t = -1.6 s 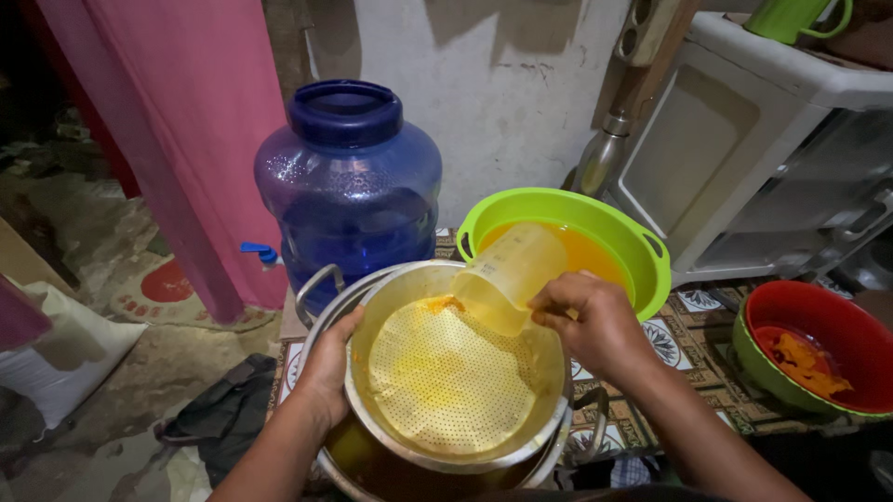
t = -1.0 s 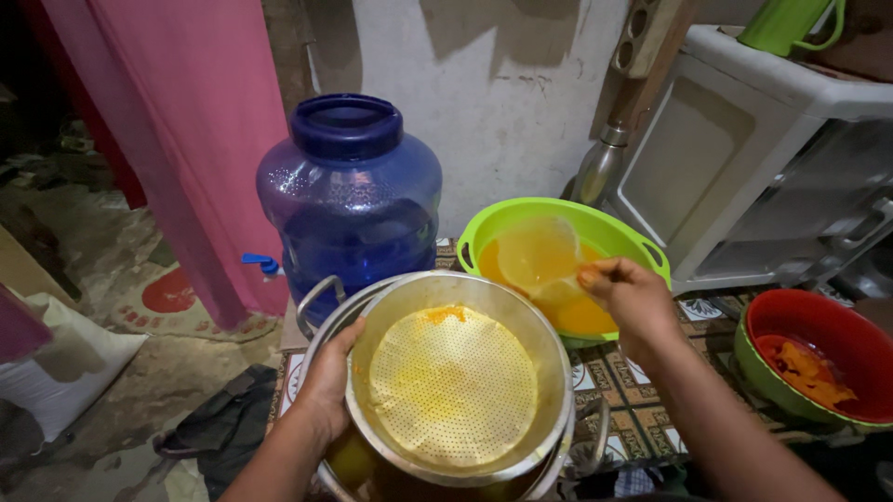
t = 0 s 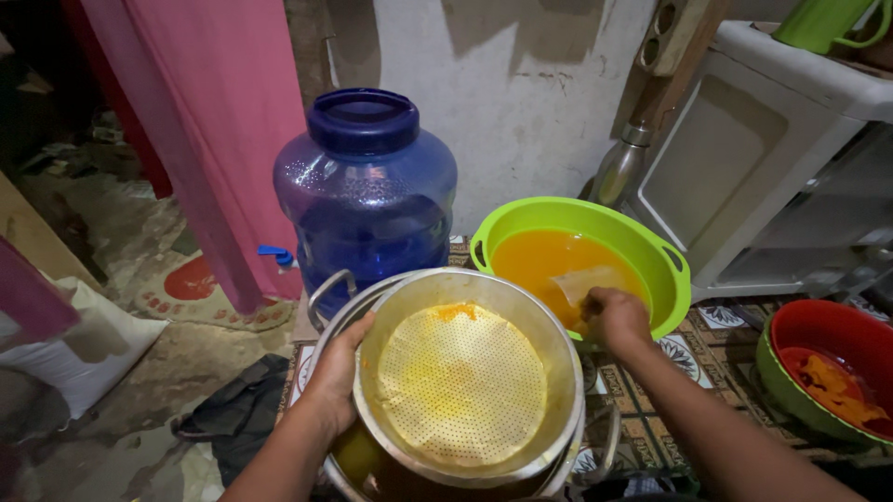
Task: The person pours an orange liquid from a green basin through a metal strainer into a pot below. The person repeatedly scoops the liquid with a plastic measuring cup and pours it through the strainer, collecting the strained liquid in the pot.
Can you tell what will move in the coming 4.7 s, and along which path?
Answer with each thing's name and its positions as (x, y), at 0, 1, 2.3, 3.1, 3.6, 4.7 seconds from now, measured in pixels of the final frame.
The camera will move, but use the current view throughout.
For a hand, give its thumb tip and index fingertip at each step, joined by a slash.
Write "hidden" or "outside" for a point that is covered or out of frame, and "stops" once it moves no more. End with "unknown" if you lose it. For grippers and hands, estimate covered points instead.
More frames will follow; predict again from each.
clear plastic measuring cup: (586, 290) (567, 271) (550, 277) stops
right hand: (594, 321)/(586, 307) (610, 269)/(612, 264) (596, 285)/(590, 278) (589, 289)/(587, 280) (588, 290)/(584, 281) (586, 295)/(581, 285)

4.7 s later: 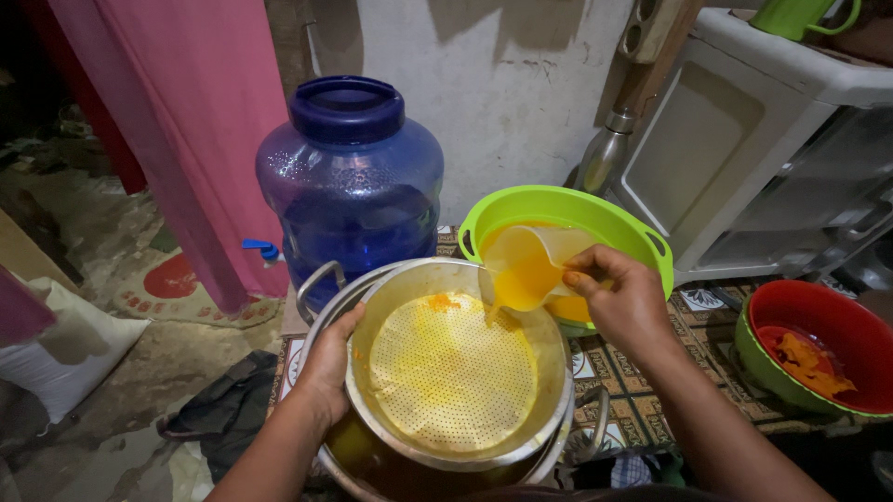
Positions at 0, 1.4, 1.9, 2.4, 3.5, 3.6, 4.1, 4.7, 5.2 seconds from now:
clear plastic measuring cup: (532, 266) (533, 265) (529, 265) (529, 265) (527, 266) (525, 266) (519, 263) (603, 262) (553, 276)
right hand: (570, 279)/(566, 270) (567, 283)/(563, 274) (560, 285)/(560, 274) (560, 288)/(557, 277) (555, 296)/(552, 298) (554, 295)/(550, 299) (550, 299)/(548, 299) (609, 283)/(601, 278) (574, 283)/(575, 279)

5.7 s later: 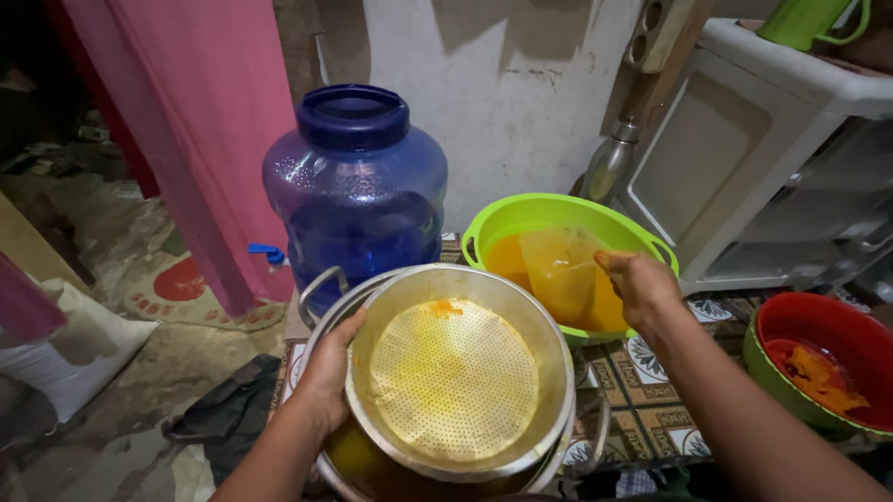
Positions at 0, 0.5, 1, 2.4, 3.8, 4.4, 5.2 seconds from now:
clear plastic measuring cup: (561, 271) (550, 266) (543, 272) (535, 276) stops
right hand: (603, 258)/(603, 257) (589, 258)/(595, 252) (581, 268)/(585, 262) (571, 273)/(576, 266) (564, 280)/(571, 274) (560, 283)/(566, 276) (556, 289)/(562, 288)

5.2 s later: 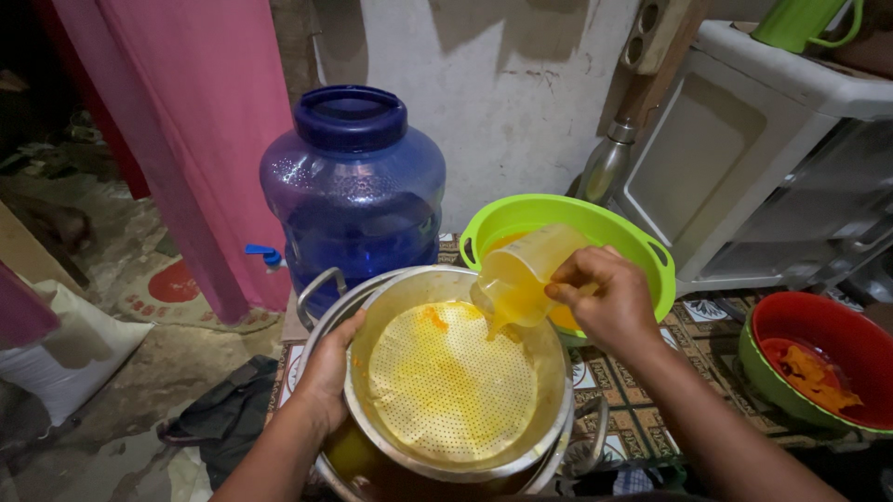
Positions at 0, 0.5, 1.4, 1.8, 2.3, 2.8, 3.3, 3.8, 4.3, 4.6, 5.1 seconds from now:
clear plastic measuring cup: (527, 275) (528, 272) (545, 254) (596, 280) (561, 291) (565, 270) (546, 270) (538, 283) stops
right hand: (553, 290)/(558, 288) (548, 295)/(557, 292) (585, 260)/(589, 254) (600, 291)/(597, 290) (579, 296)/(583, 293) (605, 260)/(609, 255) (586, 265)/(591, 259) (580, 282)/(581, 279) (572, 284)/(576, 279) (569, 285)/(574, 281) (565, 287)/(571, 283)

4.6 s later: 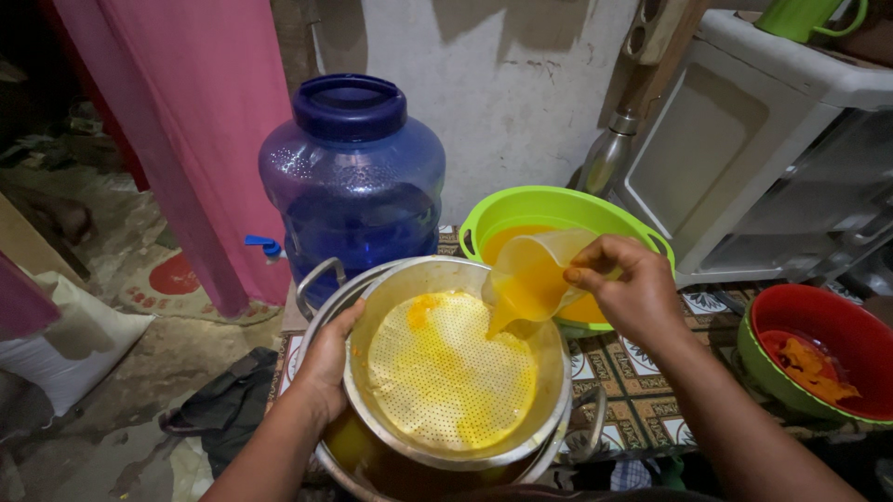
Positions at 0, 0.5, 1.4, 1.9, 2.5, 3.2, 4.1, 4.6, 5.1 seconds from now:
clear plastic measuring cup: (537, 275) (534, 274) (533, 271) (537, 263) (574, 260) (566, 288) (563, 262) (542, 275) (540, 278)
right hand: (571, 275)/(576, 271) (566, 277)/(573, 273) (561, 287)/(568, 285) (552, 298)/(557, 291) (598, 257)/(603, 254) (581, 297)/(581, 293) (610, 252)/(614, 247) (585, 265)/(589, 260) (578, 271)/(584, 267)

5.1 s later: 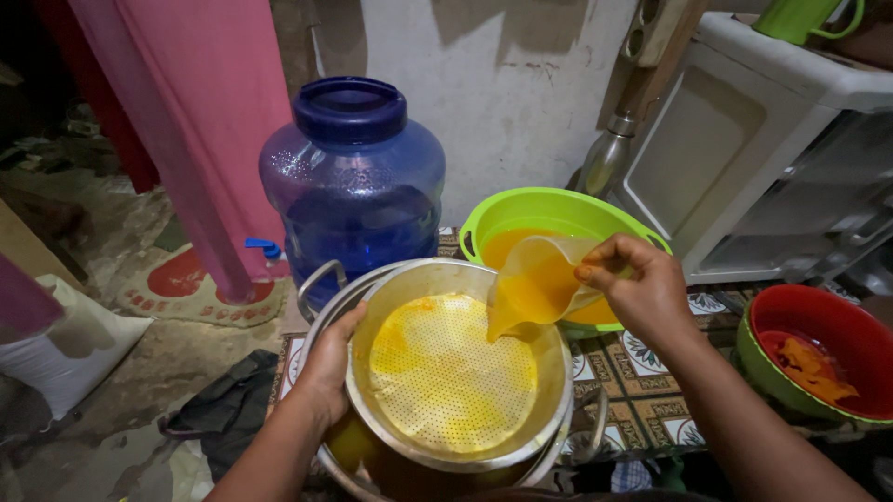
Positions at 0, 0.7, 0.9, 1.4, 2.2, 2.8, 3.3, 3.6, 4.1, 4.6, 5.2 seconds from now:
clear plastic measuring cup: (543, 280) (540, 282) (539, 281) (538, 281) (536, 275) (534, 269) (583, 270) (591, 279) (555, 288) (566, 257) (550, 273)
right hand: (581, 273)/(587, 269) (578, 279)/(582, 277) (577, 281)/(580, 279) (571, 285)/(578, 284) (562, 294)/(568, 293) (551, 302)/(557, 302) (599, 272)/(606, 268) (601, 297)/(595, 292) (582, 286)/(582, 288) (611, 244)/(613, 242) (589, 264)/(595, 256)

